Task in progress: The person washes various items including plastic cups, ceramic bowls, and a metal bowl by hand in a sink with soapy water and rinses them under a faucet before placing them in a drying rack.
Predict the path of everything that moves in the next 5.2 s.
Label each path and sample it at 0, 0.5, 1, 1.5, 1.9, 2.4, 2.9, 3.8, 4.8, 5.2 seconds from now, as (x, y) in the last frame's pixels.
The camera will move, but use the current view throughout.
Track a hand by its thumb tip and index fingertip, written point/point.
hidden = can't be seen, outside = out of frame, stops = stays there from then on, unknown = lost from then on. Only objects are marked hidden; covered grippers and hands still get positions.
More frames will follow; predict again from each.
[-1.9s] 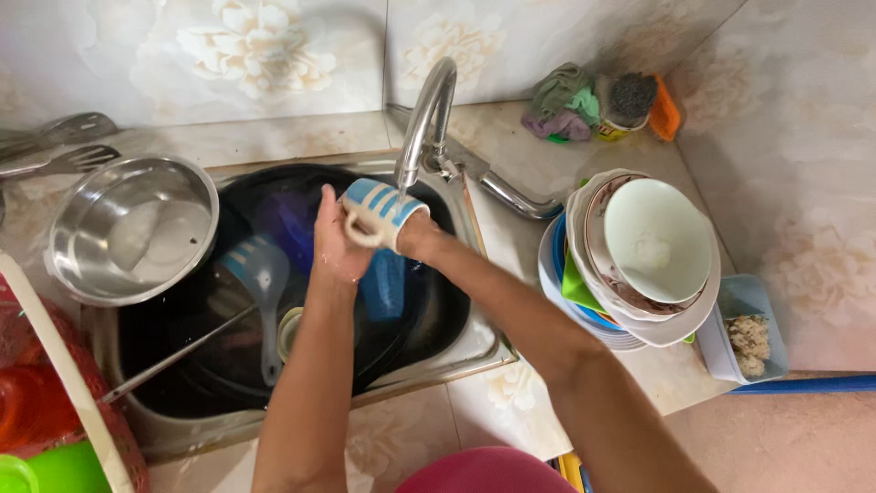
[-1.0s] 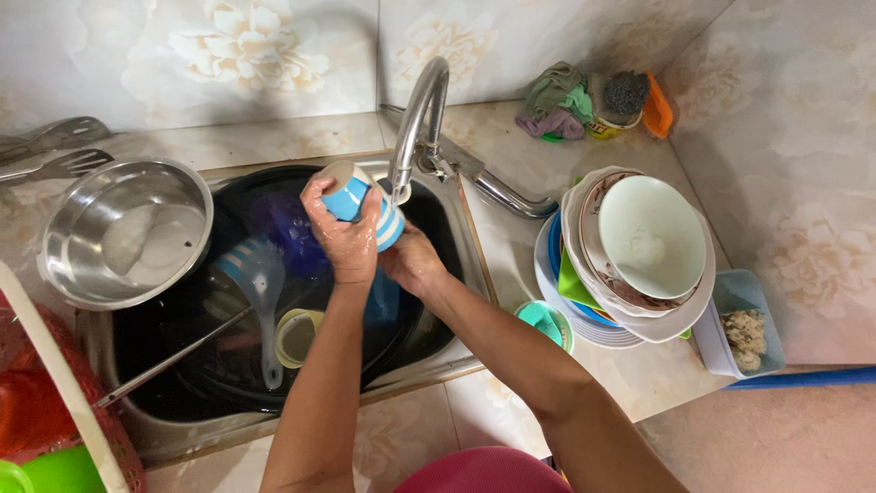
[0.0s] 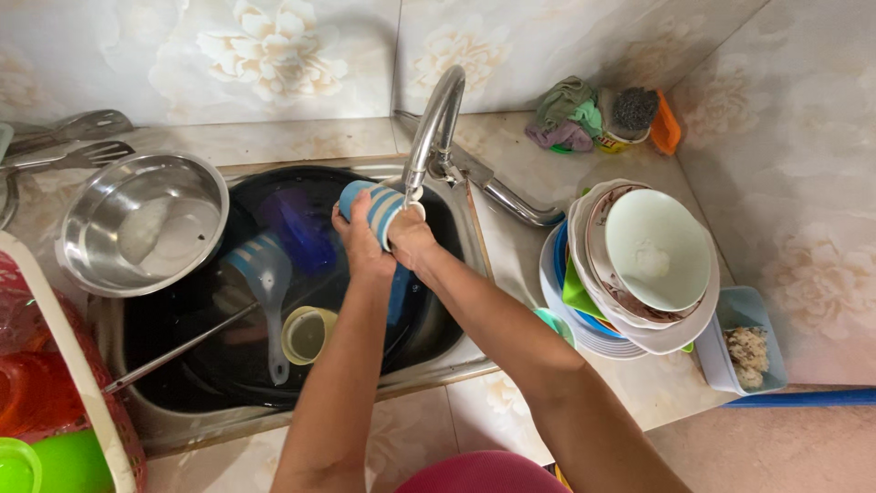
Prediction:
blue and white striped mug: (375, 212) (380, 216) (374, 226) (330, 241) outside outside outside outside outside hidden
blue and white striped mug: (253, 259) (253, 259) (253, 259) (253, 259) (253, 259) (253, 259) (253, 259) hidden (299, 236) (360, 231)
left hand: (362, 195)/(347, 196) (358, 194)/(384, 193) (371, 201)/(331, 196) (360, 251)/(276, 211) (16, 437)/outside outside outside (260, 304)/(223, 275) (260, 266)/(248, 248) (325, 228)/(325, 215)
right hand: (372, 227)/(365, 215) (385, 233)/(381, 231) (422, 191)/(406, 191) (357, 203)/(344, 193) outside outside outside (239, 257)/(246, 238) (332, 224)/(327, 198) (383, 226)/(373, 212)

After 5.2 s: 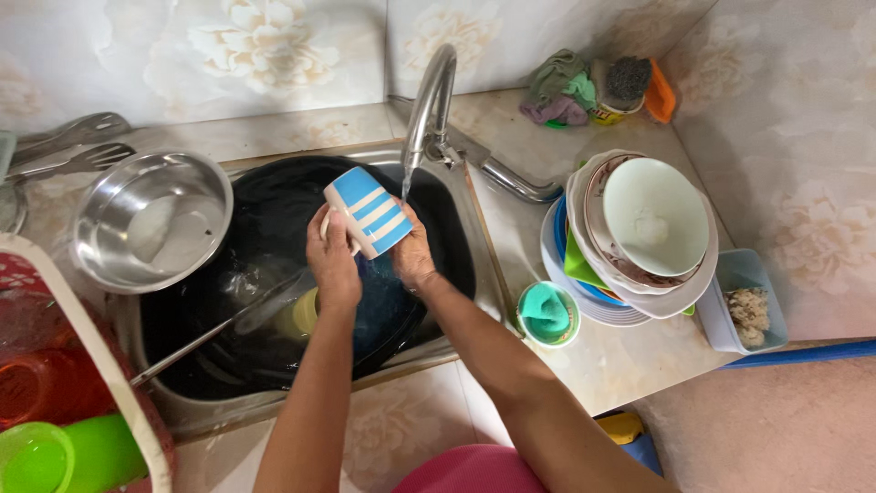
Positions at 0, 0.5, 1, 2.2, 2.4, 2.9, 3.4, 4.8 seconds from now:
blue and white striped mug: (367, 212) (386, 217) (375, 199) (364, 198) (375, 207) (387, 216) (391, 209) (365, 183)
left hand: (332, 212)/(331, 200) (360, 214)/(360, 203) (338, 201)/(343, 190) (351, 191)/(367, 182) (370, 194)/(347, 175) (393, 210)/(370, 175) (399, 207)/(367, 168) (343, 155)/(342, 164)
right hand: (389, 209)/(378, 196) (367, 184)/(368, 159) (386, 187)/(380, 185) (379, 181)/(375, 160) (391, 172)/(398, 184) (363, 183)/(363, 172) (389, 185)/(381, 164) (382, 217)/(369, 190)

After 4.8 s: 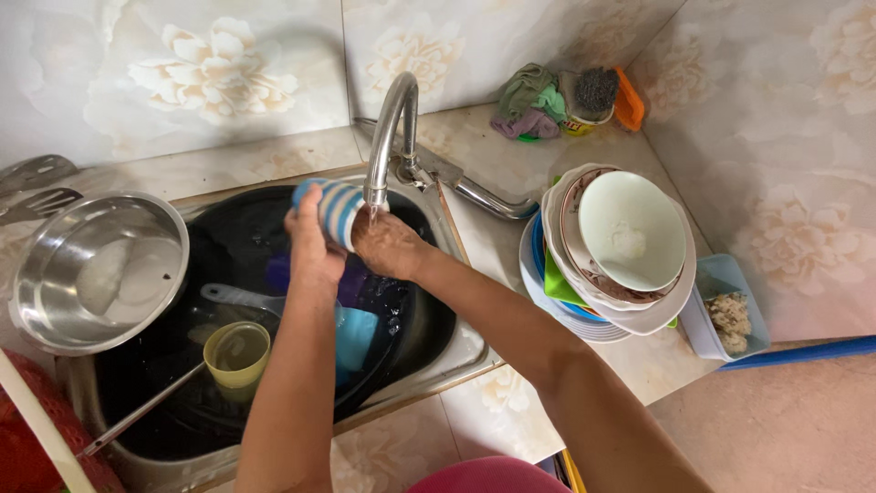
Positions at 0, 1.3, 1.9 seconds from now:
blue and white striped mug: (333, 212) (343, 218) (309, 199)
left hand: (307, 185)/(308, 192) (324, 194)/(307, 194) (325, 189)/(258, 183)
right hand: (354, 246)/(338, 219) (337, 231)/(335, 220) (359, 243)/(352, 236)

